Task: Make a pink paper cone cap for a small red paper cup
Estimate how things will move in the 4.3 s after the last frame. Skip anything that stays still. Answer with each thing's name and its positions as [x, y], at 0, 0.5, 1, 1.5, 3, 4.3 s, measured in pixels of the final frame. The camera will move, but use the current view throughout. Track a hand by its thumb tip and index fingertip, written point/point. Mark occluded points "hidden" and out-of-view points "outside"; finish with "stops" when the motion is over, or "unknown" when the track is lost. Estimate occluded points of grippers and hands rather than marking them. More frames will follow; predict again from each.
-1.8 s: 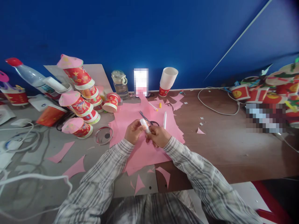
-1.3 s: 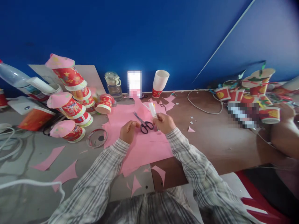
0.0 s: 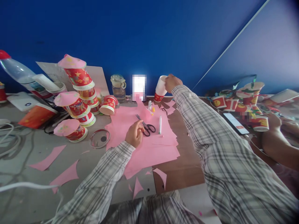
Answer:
small red paper cup: [162, 83] [149, 102] [141, 127] [145, 135] [139, 131] [141, 133]
white marker with green end: [160, 124] [160, 124] [160, 124] [159, 125] [166, 121] [153, 140]
left hand: [139, 131]/[142, 121] [145, 130]/[137, 117] [146, 132]/[137, 118] [149, 141]/[143, 127] [143, 135]/[137, 123] [139, 128]/[140, 123]
right hand: [160, 82]/[162, 83] [167, 83]/[165, 89] [160, 117]/[162, 117] [161, 126]/[155, 125] [162, 120]/[160, 119] [145, 141]/[143, 131]

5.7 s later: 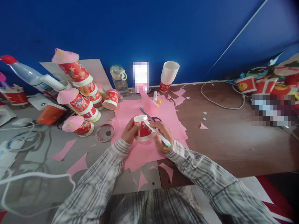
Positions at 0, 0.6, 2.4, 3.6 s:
right hand: [149, 135]/[147, 127] [150, 134]/[147, 129] [153, 132]/[149, 130] [157, 127]/[152, 126]

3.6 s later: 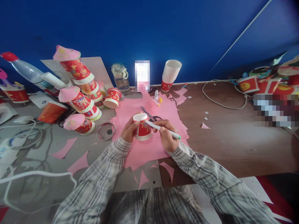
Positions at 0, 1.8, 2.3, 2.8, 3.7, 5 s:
white marker with green end: [164, 130] hidden [162, 132] [164, 132] [168, 127] [169, 126]
left hand: [138, 122]/[140, 114] [135, 123]/[146, 116] [143, 125]/[144, 116] [148, 128]/[144, 117] [149, 131]/[147, 116] [147, 129]/[146, 116]

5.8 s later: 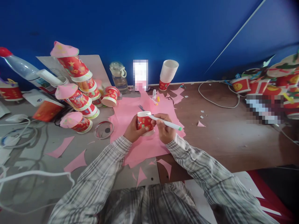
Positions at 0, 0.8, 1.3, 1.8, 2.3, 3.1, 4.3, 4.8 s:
left hand: [149, 128]/[145, 114] [149, 128]/[145, 114] [147, 127]/[145, 114] stops
right hand: [155, 119]/[152, 117] [156, 119]/[153, 118] [159, 115]/[155, 116] [160, 114]/[156, 117] [158, 119]/[154, 120] [159, 117]/[154, 119] [162, 115]/[157, 117] [159, 119]/[155, 120]

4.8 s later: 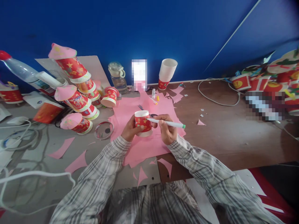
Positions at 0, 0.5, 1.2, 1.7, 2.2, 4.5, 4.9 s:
white marker with green end: [167, 123] [166, 123] [164, 135] [159, 144] [158, 149] [166, 128] [168, 125]
left hand: [144, 127]/[143, 114] [140, 122]/[144, 113] [146, 126]/[144, 118] [138, 123]/[142, 114] [138, 123]/[143, 115] unknown
right hand: [158, 119]/[154, 120] [159, 120]/[152, 116] [150, 134]/[146, 128] [144, 145]/[142, 138] [142, 148]/[136, 140] [154, 126]/[150, 121] [156, 121]/[152, 117]

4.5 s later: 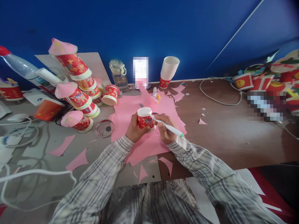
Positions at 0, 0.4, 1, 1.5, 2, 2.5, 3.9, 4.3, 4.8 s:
white marker with green end: [168, 126] [169, 123] [169, 123] [169, 126] [167, 126] [166, 127] [164, 128] [163, 130] [161, 134]
right hand: [156, 124]/[151, 119] [158, 119]/[153, 116] [159, 118]/[154, 115] [157, 123]/[152, 120] [154, 123]/[150, 120] [155, 126]/[150, 122] [152, 128]/[149, 117] [150, 130]/[150, 121] [150, 136]/[145, 127]

